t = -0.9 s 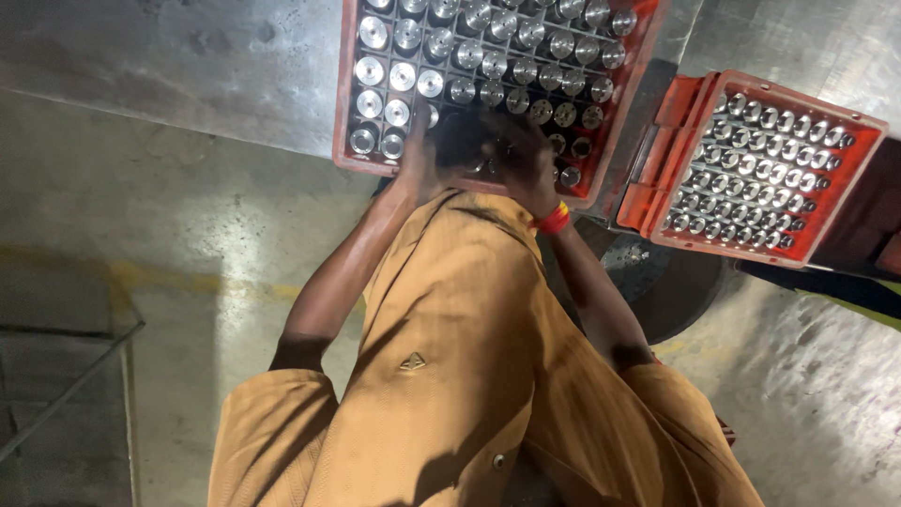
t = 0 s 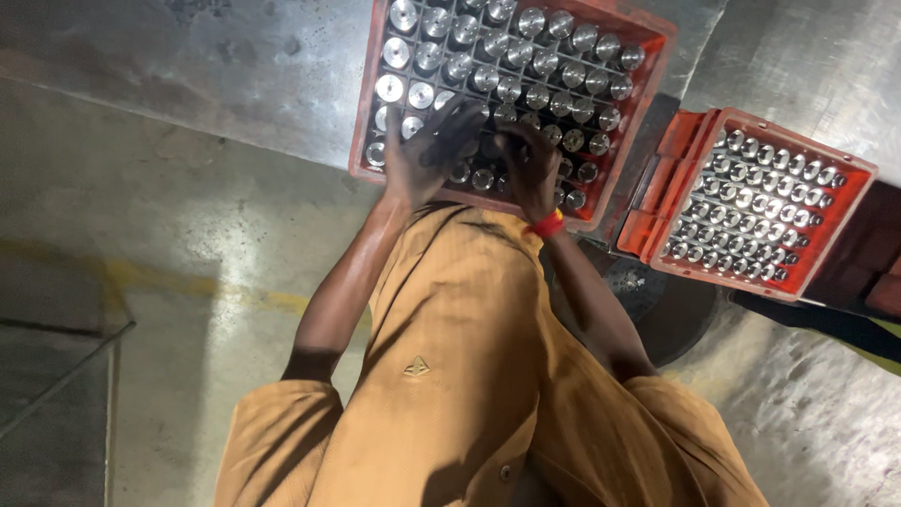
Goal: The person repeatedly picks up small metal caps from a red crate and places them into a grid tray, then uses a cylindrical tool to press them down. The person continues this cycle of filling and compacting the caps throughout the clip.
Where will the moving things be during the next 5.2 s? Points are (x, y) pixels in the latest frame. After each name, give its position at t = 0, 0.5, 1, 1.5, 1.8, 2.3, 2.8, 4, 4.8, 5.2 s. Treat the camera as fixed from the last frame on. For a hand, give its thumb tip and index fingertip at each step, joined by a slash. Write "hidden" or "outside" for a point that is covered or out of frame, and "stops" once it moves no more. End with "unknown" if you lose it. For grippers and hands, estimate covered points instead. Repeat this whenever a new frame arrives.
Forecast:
handful of small dark caps: hidden hidden hidden hidden hidden hidden hidden outside (423, 158) (385, 144)
left hand: (382, 107)/(463, 99) (363, 110)/(441, 89) (338, 109)/(420, 78) (396, 109)/(439, 87) (341, 114)/(355, 86) (386, 67)/(370, 65) (369, 68)/(350, 76) (351, 18)/(327, 28) (417, 122)/(442, 118) (365, 105)/(387, 115)
right hand: (498, 137)/(501, 126) (495, 145)/(497, 131) (471, 139)/(474, 135) (439, 154)/(437, 133) (453, 144)/(449, 131) outside outside outside (416, 145)/(427, 140) (450, 124)/(454, 103)

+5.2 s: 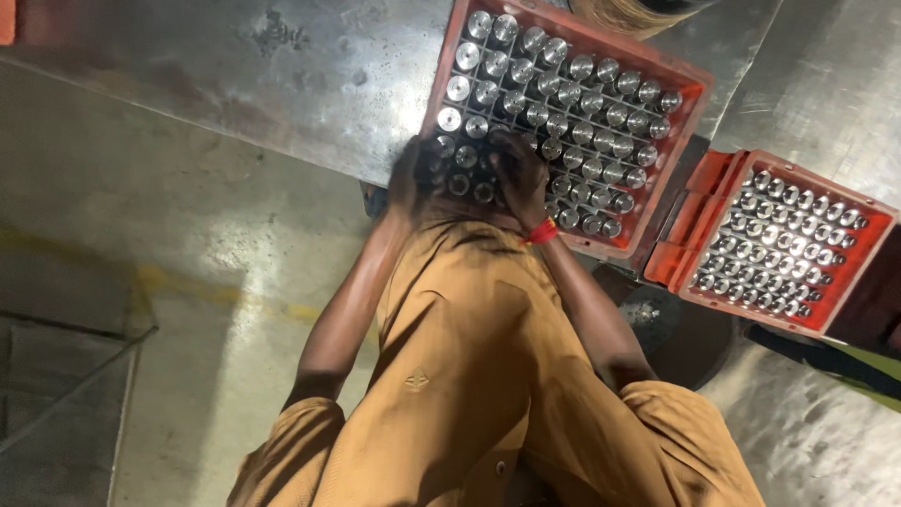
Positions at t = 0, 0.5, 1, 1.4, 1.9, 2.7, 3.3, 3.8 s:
handful of small dark caps: (431, 169) (426, 170) (409, 166) (421, 168) (411, 163) (436, 158) (467, 164) (436, 168)
left hand: (416, 134)/(435, 143) (428, 144)/(434, 141) (395, 142)/(413, 145) (411, 137)/(427, 133) (399, 139)/(415, 142) (428, 140)/(441, 139) (483, 150)/(492, 152) (426, 139)/(440, 149)
right hand: (494, 154)/(499, 135) (479, 155)/(476, 132) (466, 157)/(463, 138) (456, 148)/(452, 128) (461, 126)/(462, 120) (496, 135)/(494, 121) (487, 169)/(484, 149) (501, 137)/(505, 122)

